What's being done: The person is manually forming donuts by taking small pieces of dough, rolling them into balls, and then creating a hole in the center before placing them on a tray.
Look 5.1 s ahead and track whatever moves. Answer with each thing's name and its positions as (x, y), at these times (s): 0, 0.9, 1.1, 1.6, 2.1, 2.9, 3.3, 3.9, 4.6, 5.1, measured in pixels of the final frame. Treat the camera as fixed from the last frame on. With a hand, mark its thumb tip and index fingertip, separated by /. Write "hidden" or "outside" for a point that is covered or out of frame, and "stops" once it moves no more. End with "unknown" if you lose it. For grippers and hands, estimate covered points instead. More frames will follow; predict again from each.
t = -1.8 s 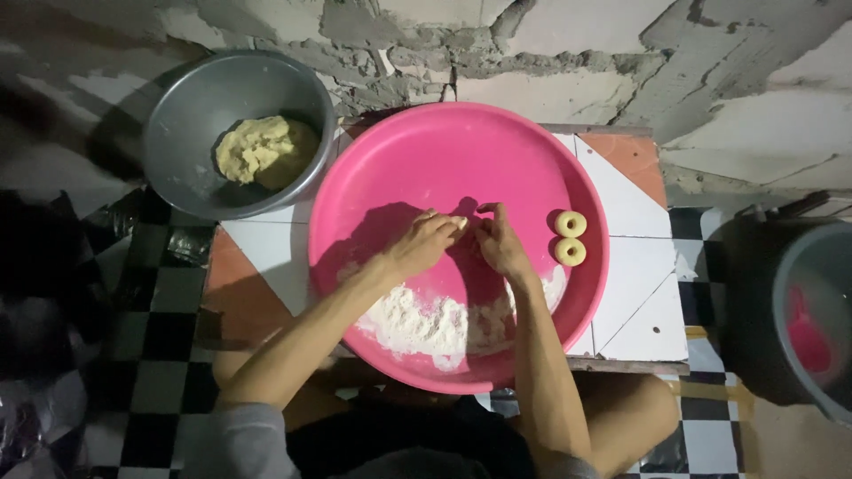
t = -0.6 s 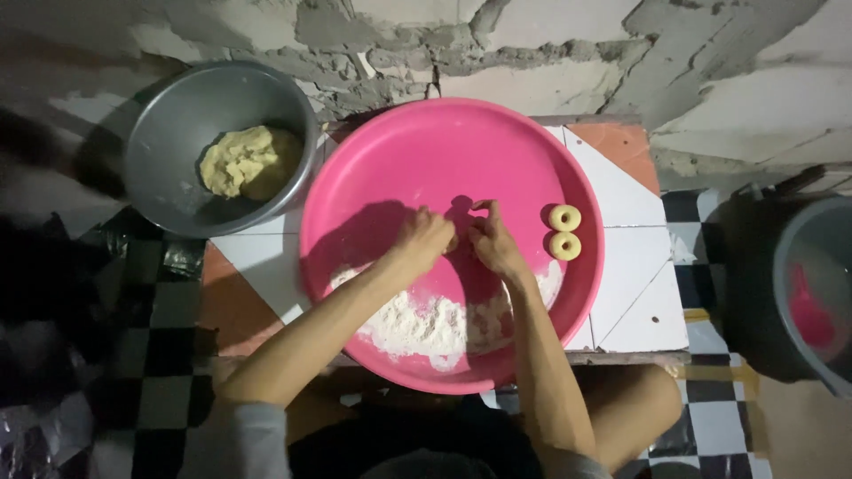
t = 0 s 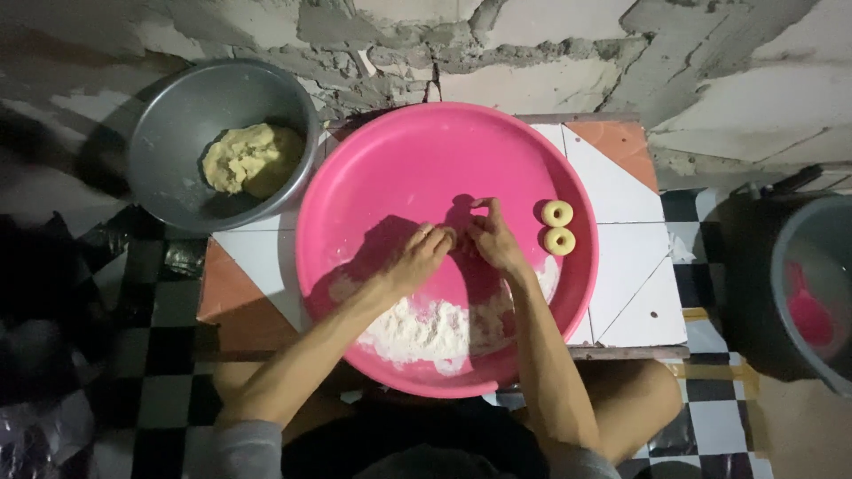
small piece of dough: (449, 237) (444, 229) (443, 227) (459, 209) hidden hidden hidden hidden (460, 235) (464, 223)
left hand: (436, 246)/(445, 238) (447, 241)/(450, 235) (443, 229)/(440, 227) (454, 222)/(458, 216) (443, 238)/(462, 201) (453, 199)/(454, 215) (456, 224)/(465, 212) (447, 223)/(456, 203) (440, 242)/(453, 216) (454, 237)/(459, 234)
right hand: (474, 229)/(470, 207) (475, 225)/(473, 201) (477, 225)/(475, 200) (479, 222)/(480, 200) (478, 219)/(478, 198) (478, 218)/(473, 201) (482, 207)/(479, 203) stops

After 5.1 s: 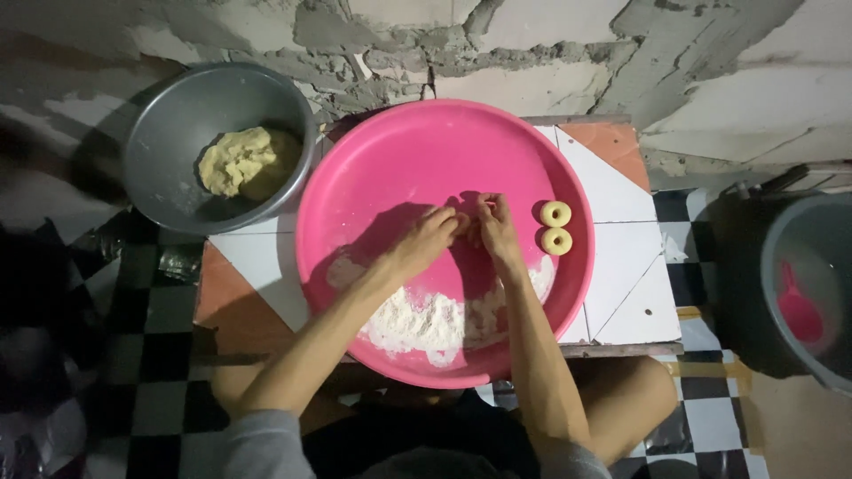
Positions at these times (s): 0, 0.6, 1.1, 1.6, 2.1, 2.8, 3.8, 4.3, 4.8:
small piece of dough: (461, 224) (456, 252) (449, 254) (450, 252) (451, 250) hidden (457, 219) (454, 249) (456, 244)
left hand: (451, 237)/(456, 234) (448, 233)/(451, 222) (445, 253)/(446, 251) (453, 216)/(462, 204) (445, 257)/(448, 252) (455, 218)/(453, 217) (464, 225)/(458, 229) (441, 250)/(447, 230) (449, 256)/(450, 252)
right hand: (482, 204)/(475, 203) (482, 203)/(477, 201) (478, 206)/(473, 205) (479, 200)/(480, 197) (476, 269)/(473, 236) (501, 243)/(501, 222) (575, 263)/(586, 225) (581, 256)/(589, 224) (579, 246)/(580, 225)

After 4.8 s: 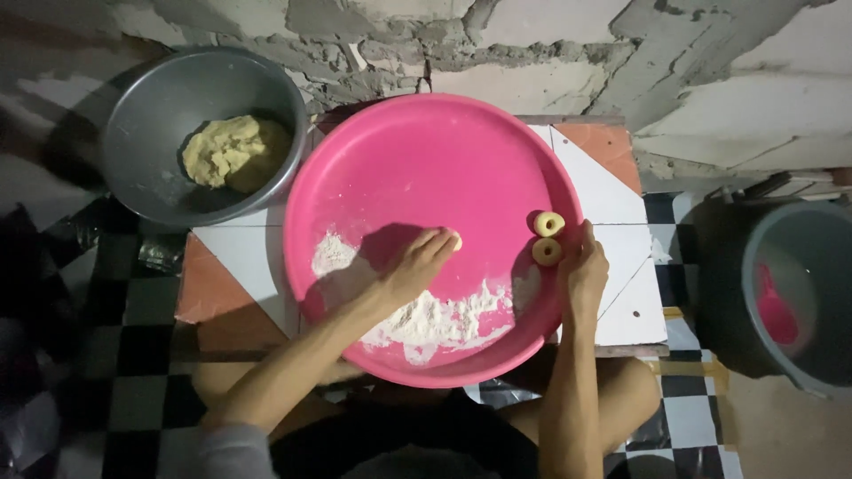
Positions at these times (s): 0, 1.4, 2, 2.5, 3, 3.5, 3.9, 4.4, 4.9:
small piece of dough: (454, 241) hidden (461, 237) (463, 230) (470, 226) (457, 240) (456, 243) (454, 247) (469, 233)
left hand: (446, 252)/(448, 248) (455, 221)/(469, 206) (455, 241)/(463, 206) (459, 244)/(471, 239) (463, 228)/(469, 202) (457, 249)/(456, 248) (457, 226)/(468, 209) (449, 252)/(448, 245) (466, 238)/(472, 225)
right hand: (577, 245)/(578, 224) (577, 243)/(586, 216) (591, 226)/(579, 220) (573, 241)/(579, 218) stops

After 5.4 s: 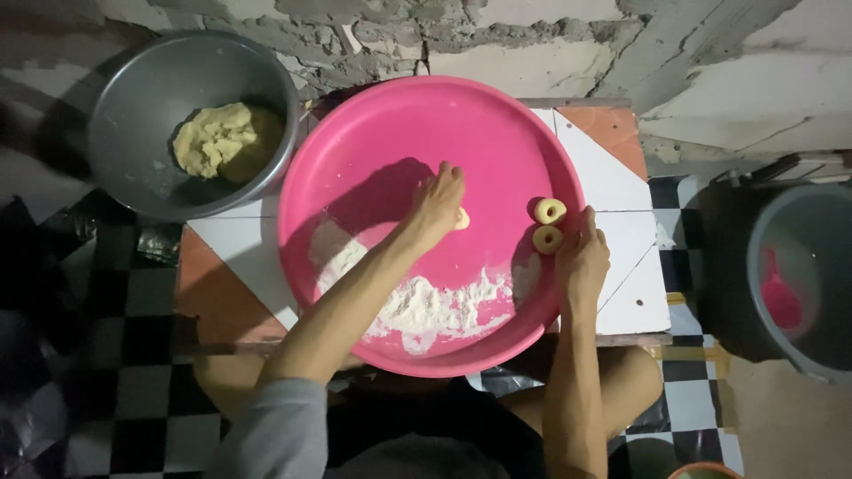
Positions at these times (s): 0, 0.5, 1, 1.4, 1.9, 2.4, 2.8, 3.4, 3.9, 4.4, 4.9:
left hand: (455, 215)/(456, 186) (437, 243)/(449, 231) (456, 215)/(457, 196) (456, 243)/(454, 234) (463, 217)/(463, 189) (459, 242)/(459, 236) (463, 225)/(461, 210) (467, 204)/(466, 225) (463, 219)/(470, 210) (448, 197)/(457, 191) (444, 234)/(462, 220)

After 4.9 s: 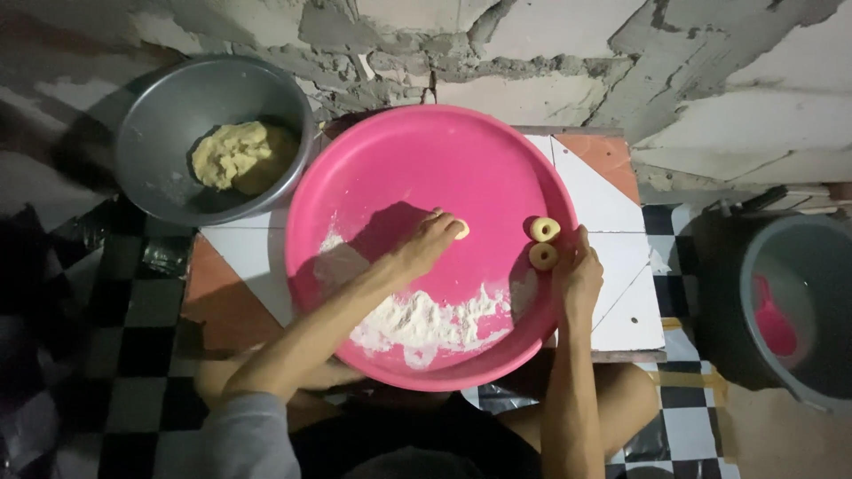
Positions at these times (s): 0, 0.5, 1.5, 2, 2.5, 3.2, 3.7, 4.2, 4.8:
small piece of dough: (461, 229) (474, 214) (465, 222) (461, 226) (464, 228) (471, 223) (464, 238) (467, 239) (468, 229)
left hand: (441, 244)/(459, 231) (459, 215)/(469, 193) (474, 228)/(472, 221) (460, 226)/(456, 211) (460, 242)/(461, 224) (459, 238)/(472, 219) (459, 238)/(462, 211) (469, 251)/(469, 241) (495, 216)/(497, 210)

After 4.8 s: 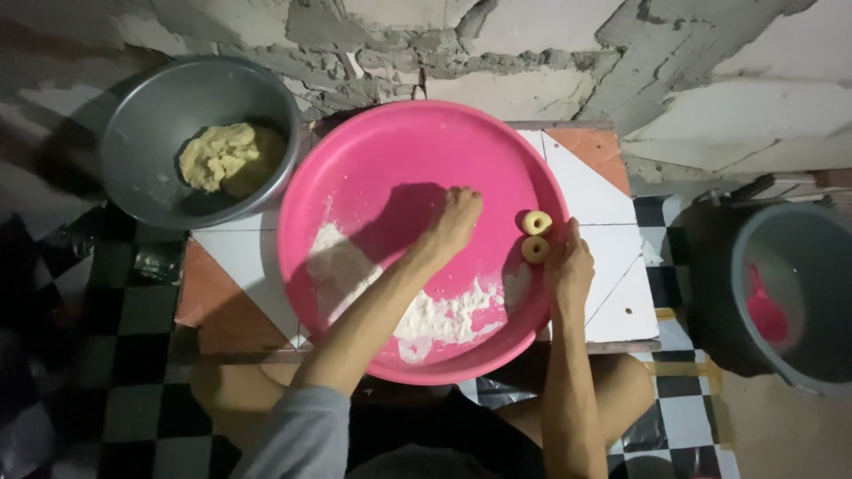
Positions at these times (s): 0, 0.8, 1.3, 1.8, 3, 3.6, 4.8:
small piece of dough: (464, 224) (465, 213) (471, 213) (454, 238) (479, 219) (438, 254) (457, 234)
left hand: (491, 210)/(493, 205) (462, 215)/(460, 197) (474, 224)/(468, 220) (453, 245)/(443, 223) (468, 217)/(472, 207) (429, 255)/(434, 249) (454, 231)/(450, 218)

